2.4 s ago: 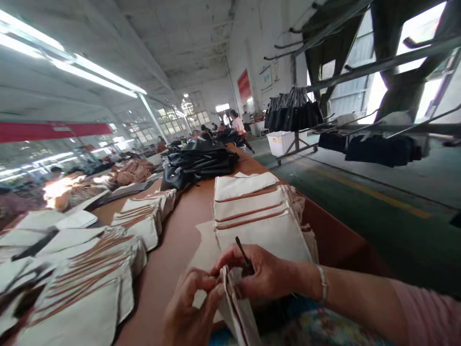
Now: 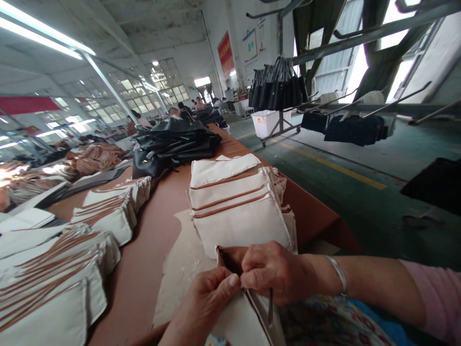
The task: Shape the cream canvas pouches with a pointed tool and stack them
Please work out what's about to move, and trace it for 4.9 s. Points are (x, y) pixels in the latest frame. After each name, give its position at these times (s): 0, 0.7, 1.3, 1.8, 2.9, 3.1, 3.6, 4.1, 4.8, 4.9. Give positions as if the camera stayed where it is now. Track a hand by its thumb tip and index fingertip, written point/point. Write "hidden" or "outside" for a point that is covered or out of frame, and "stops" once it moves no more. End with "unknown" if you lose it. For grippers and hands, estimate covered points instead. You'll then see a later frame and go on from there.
thin dark pointed tool: (271, 304) (248, 259) (249, 258) (240, 231) (231, 247) (225, 262) (235, 250) (235, 248) (231, 255) (231, 248)
cream canvas pouch with brown trim: (243, 309) (251, 307) (247, 307) (218, 300) (203, 341) (222, 333) (236, 313) (237, 314) (243, 317) (241, 318)
right hand: (254, 290)/(252, 296) (243, 288)/(253, 286) (239, 294)/(250, 293) (225, 254)/(225, 251) (219, 278)/(208, 263) (216, 299)/(200, 286) (231, 300)/(229, 281) (236, 287)/(231, 281) (237, 285)/(232, 288) (236, 285)/(231, 290)

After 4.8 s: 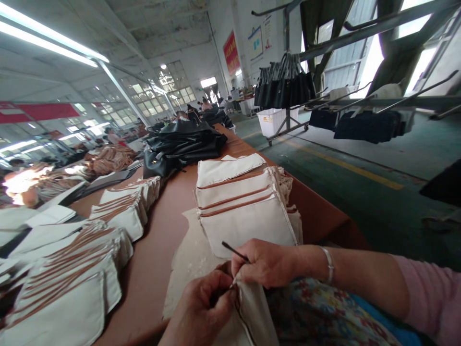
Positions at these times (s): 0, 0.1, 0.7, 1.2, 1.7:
thin dark pointed tool: (236, 253) (236, 246) (238, 255) (252, 265) (273, 304)
cream canvas pouch with brown trim: (249, 313) (246, 314) (248, 318) (242, 316) (248, 323)
left hand: (239, 290)/(236, 303) (240, 295)/(236, 311) (234, 287)/(239, 305) (232, 272)/(238, 296) (241, 292)/(235, 313)
right hand: (243, 282)/(238, 285) (242, 282)/(237, 286) (241, 298)/(236, 283) (244, 288)/(242, 293) (253, 293)/(248, 297)

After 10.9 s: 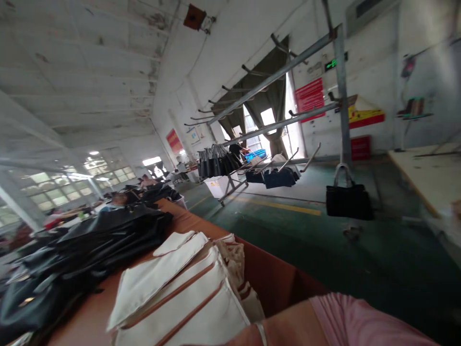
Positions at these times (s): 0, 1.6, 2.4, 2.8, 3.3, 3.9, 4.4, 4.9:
right hand: (168, 271)/(177, 273) outside outside outside outside outside outside outside

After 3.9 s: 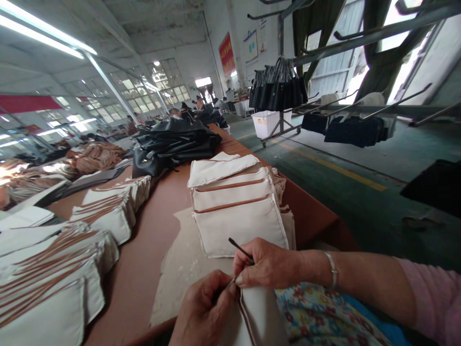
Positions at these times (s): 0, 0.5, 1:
thin dark pointed tool: (241, 250) (262, 286) (261, 269)
cream canvas pouch with brown trim: (252, 315) (241, 316) (252, 314)
left hand: (239, 280)/(233, 303) (226, 263)/(233, 288) (244, 282)/(237, 303)
right hand: (241, 289)/(238, 281) (250, 286)/(239, 290) (251, 284)/(245, 282)

